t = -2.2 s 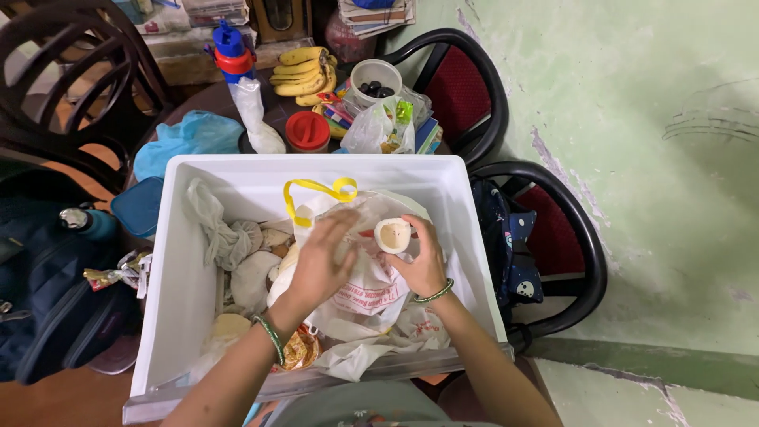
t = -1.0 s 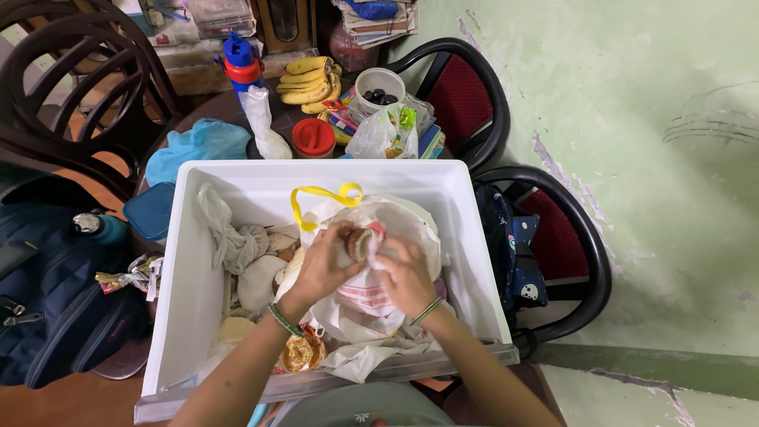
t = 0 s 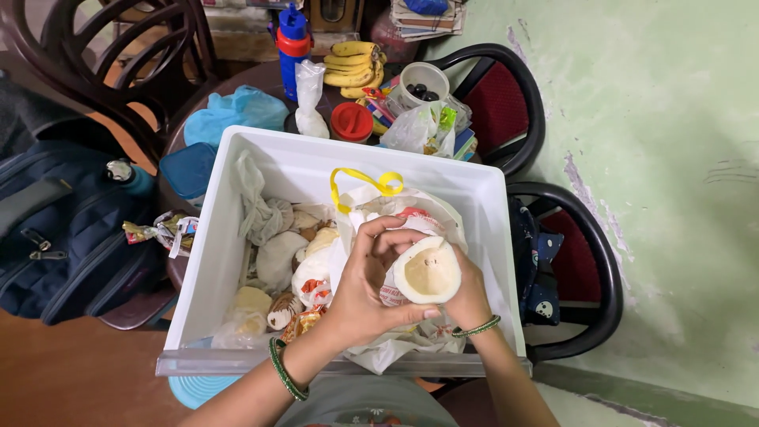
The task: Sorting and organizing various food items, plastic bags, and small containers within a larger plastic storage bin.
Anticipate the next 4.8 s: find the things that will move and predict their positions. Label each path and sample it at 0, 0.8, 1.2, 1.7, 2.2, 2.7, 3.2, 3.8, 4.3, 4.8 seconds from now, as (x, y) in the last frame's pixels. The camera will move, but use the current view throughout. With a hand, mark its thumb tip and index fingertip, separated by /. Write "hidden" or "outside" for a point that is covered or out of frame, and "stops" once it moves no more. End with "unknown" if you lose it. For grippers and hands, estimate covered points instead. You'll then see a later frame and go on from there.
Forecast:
white coconut piece: (428, 272) (395, 234) (421, 185) hidden hidden hidden hidden hidden hidden hidden
white tote bag with yellow handles: (391, 237) (391, 237) (391, 237) (391, 237) (391, 237) (387, 243) (379, 245) (392, 238) (296, 181) (339, 195)
white plastic bag with red print: (397, 279) (397, 279) (397, 279) (397, 279) (397, 279) (395, 259) (384, 228) (414, 216) (312, 172) (323, 210)
left hand: (435, 315)/(404, 221) (406, 252)/(387, 226) (434, 188)/(417, 184) (418, 131)/(410, 135) (413, 134)/(409, 139) (366, 224)/(348, 191) (366, 352)/(358, 332) (309, 237)/(317, 222) (107, 187)/(91, 152) (259, 253)/(256, 237)
right hand: (418, 276)/(426, 252) (433, 262)/(440, 257) (426, 206)/(451, 175) (438, 139)/(452, 141) (437, 138)/(436, 140) (423, 268)/(441, 221) (389, 229)/(397, 212) (475, 231)/(473, 212) (406, 160)/(394, 144) (403, 161)/(390, 140)

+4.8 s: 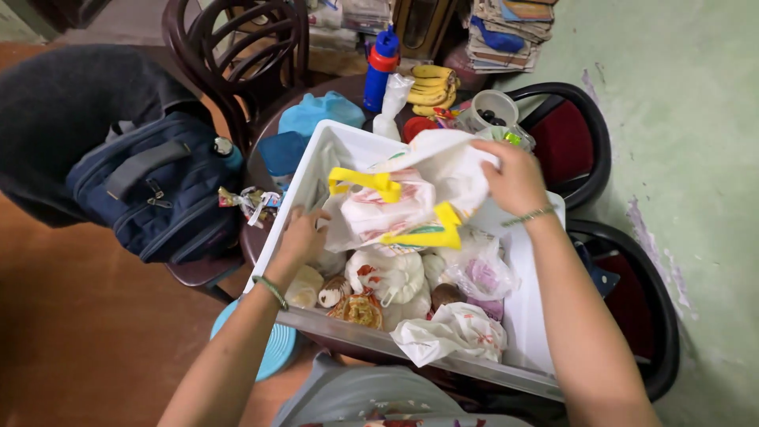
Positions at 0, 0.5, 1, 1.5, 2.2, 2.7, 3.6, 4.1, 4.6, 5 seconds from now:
white tote bag with yellow handles: (403, 196) (449, 210) (426, 173) (291, 73) (293, 127) (271, 84) (282, 124) (273, 118) (277, 112) (279, 120)
white plastic bag with red print: (385, 208) (441, 218) (429, 189) (313, 88) (299, 129) (300, 111) (297, 133) (289, 119) (288, 114) (289, 121)
small knotted pale greenish bag: (336, 194) (336, 194) (336, 194) (336, 194) (336, 194) (336, 194) (396, 186) (422, 218) (419, 217) (407, 220)
left hand: (328, 231)/(328, 217) (364, 213)/(375, 171) (347, 149)/(358, 109) (133, 83)/(140, 55) (267, 182)/(216, 142) (228, 132)/(166, 81) (294, 194)/(263, 158) (299, 197)/(279, 159) (301, 194)/(281, 154) (307, 199)/(286, 159)
right hand: (483, 167)/(475, 147) (548, 233)/(551, 202) (543, 196)/(540, 168) (440, 65)/(440, 26) (354, 96)/(361, 63) (367, 96)/(375, 61) (370, 207)/(377, 202) (444, 214)/(415, 206) (442, 206)/(405, 199) (410, 218)/(407, 212)

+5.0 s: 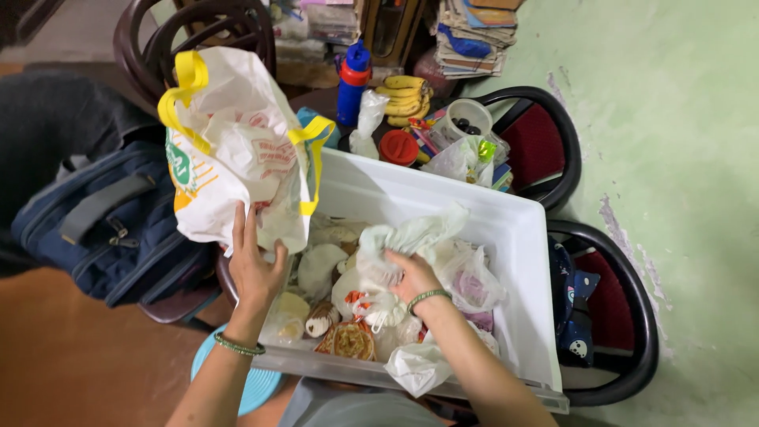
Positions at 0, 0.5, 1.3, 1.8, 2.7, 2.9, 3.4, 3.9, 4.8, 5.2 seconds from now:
white tote bag with yellow handles: (241, 154) (238, 162) (234, 156) (227, 152) (225, 152) (225, 151) (224, 155) (234, 161) stops
small knotted pale greenish bag: (389, 251) (421, 133) (427, 155) stops
small clear packet of white food: (320, 269) (320, 269) (320, 269) (314, 260) (424, 279) (426, 277) (406, 276) (421, 175) (432, 136) (401, 155)
left hand: (279, 245)/(251, 205) (285, 251)/(265, 207) (270, 243)/(249, 199) (268, 240)/(245, 196) (262, 239)/(237, 198) (262, 239)/(237, 197) (263, 241)/(238, 200) (269, 245)/(245, 204) stops
right hand: (391, 249)/(388, 242) (405, 134)/(415, 133) (318, 271)/(310, 246) (329, 248)/(330, 242) (481, 273)/(464, 263) (484, 269)/(465, 257) (411, 271)/(404, 257) (421, 199)/(416, 182) (429, 146)/(428, 143) (415, 159)/(416, 155)

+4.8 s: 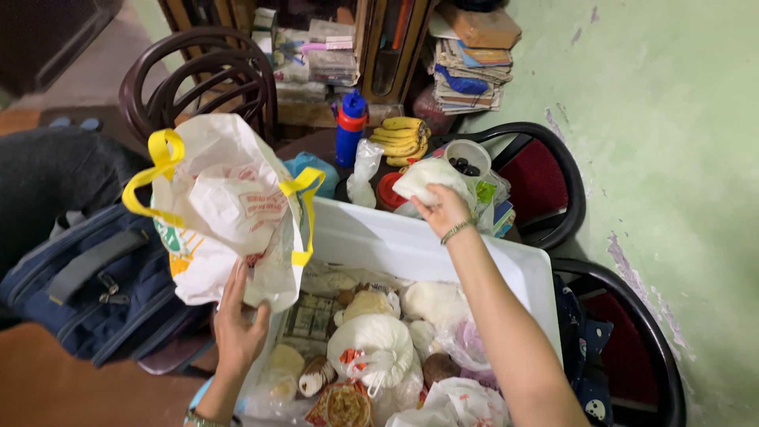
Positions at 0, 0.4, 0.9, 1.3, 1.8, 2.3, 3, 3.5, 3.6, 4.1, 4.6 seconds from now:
white tote bag with yellow handles: (231, 213) (234, 211) (228, 208) (224, 214) (216, 217) (222, 219) (214, 215) stops
white plastic bag with red print: (240, 210) (242, 206) (238, 196) (235, 195) (227, 196) (233, 194) (226, 199) stops
small clear packet of white food: (429, 181) (401, 193) (390, 191) stops
large tied white bag of flour: (371, 350) (371, 350) (371, 350) (371, 350) (372, 336) (393, 322) (419, 302) (426, 294) (426, 290) (437, 284) (398, 313)
left hand: (264, 303)/(244, 260) (266, 299)/(243, 258) (264, 291)/(242, 249) (258, 291)/(236, 248) (257, 291)/(234, 249) (258, 288)/(235, 244) (254, 293)/(230, 248) stops
right hand: (428, 187)/(427, 184) (417, 194)/(418, 189) (375, 307)/(368, 280) (384, 373)/(368, 337) (400, 307)/(393, 313) (421, 301)/(419, 290) (460, 276)/(443, 268) (462, 275)/(441, 265) (463, 274)/(442, 264) (477, 268)/(456, 258) (414, 305)/(426, 305)

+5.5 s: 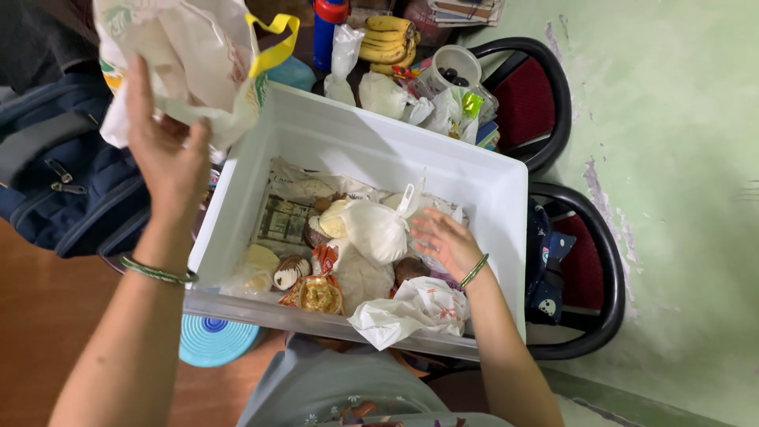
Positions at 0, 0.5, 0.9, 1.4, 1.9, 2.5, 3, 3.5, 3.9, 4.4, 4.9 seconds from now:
white tote bag with yellow handles: (180, 65) (211, 97) (203, 103) (200, 101) (199, 94) (205, 94) (265, 104) (316, 209) stops
white plastic bag with red print: (202, 53) (227, 74) (214, 78) (211, 77) (211, 76) (212, 85) (282, 110) (316, 205) stops
large tied white bag of flour: (375, 230) (384, 228) (382, 225) (384, 226) (369, 224) (369, 224) (369, 224) (369, 224) (378, 204) (391, 200) outside
blue plastic bag: (289, 74) (289, 74) (289, 74) (289, 74) (289, 74) (289, 74) (289, 74) (289, 74) (289, 74) (289, 74) (280, 60)
left hand: (200, 126)/(141, 63) (274, 191)/(245, 148) (269, 193)/(243, 150) (269, 195)/(244, 151) (265, 196)/(228, 152) (198, 184)/(186, 163) (232, 260)/(225, 231) (226, 178)/(228, 154) (309, 111)/(321, 95) (373, 162)/(390, 147) (287, 91)/(266, 58)
right hand: (436, 222)/(424, 212) (400, 248)/(410, 242) (407, 244)/(418, 239) (410, 248)/(422, 235) (403, 232)/(423, 204) (274, 67)/(288, 56) (398, 61)/(389, 54) (405, 218)/(418, 203) (405, 225)/(443, 219) (405, 221)/(410, 218) (442, 133)/(449, 129)

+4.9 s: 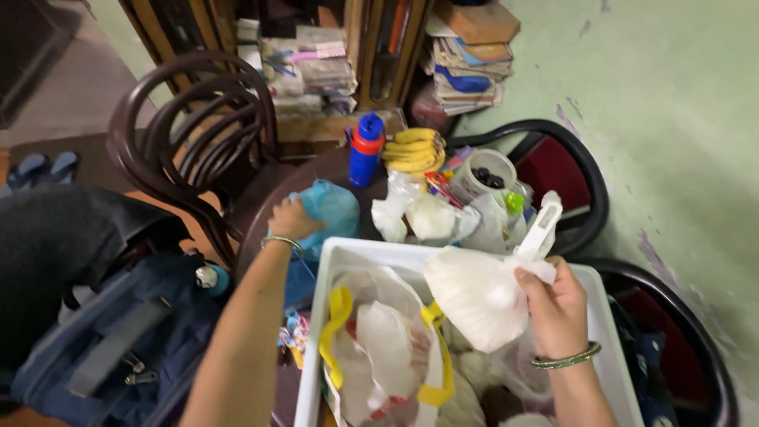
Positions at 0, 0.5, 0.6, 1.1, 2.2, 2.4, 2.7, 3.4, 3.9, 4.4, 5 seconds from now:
large tied white bag of flour: (478, 297) (335, 138) (325, 123) (308, 153) hidden hidden hidden outside hidden hidden hidden
blue plastic bag: (323, 213) (312, 208) (303, 210) (303, 183) hidden hidden outside (557, 422) (541, 401) outside outside
left hand: (323, 225)/(297, 197) (290, 190)/(280, 183) (264, 213)/(254, 202) (299, 113)/(317, 88) unknown
right hand: (519, 272)/(524, 266) (402, 145)/(412, 132) (386, 123)/(396, 110) (398, 143)/(400, 126) (672, 365)/(677, 328) outside/(729, 393) outside (492, 315)/(491, 297) (518, 361)/(525, 345) (578, 362)/(581, 321) (462, 360)/(458, 304)

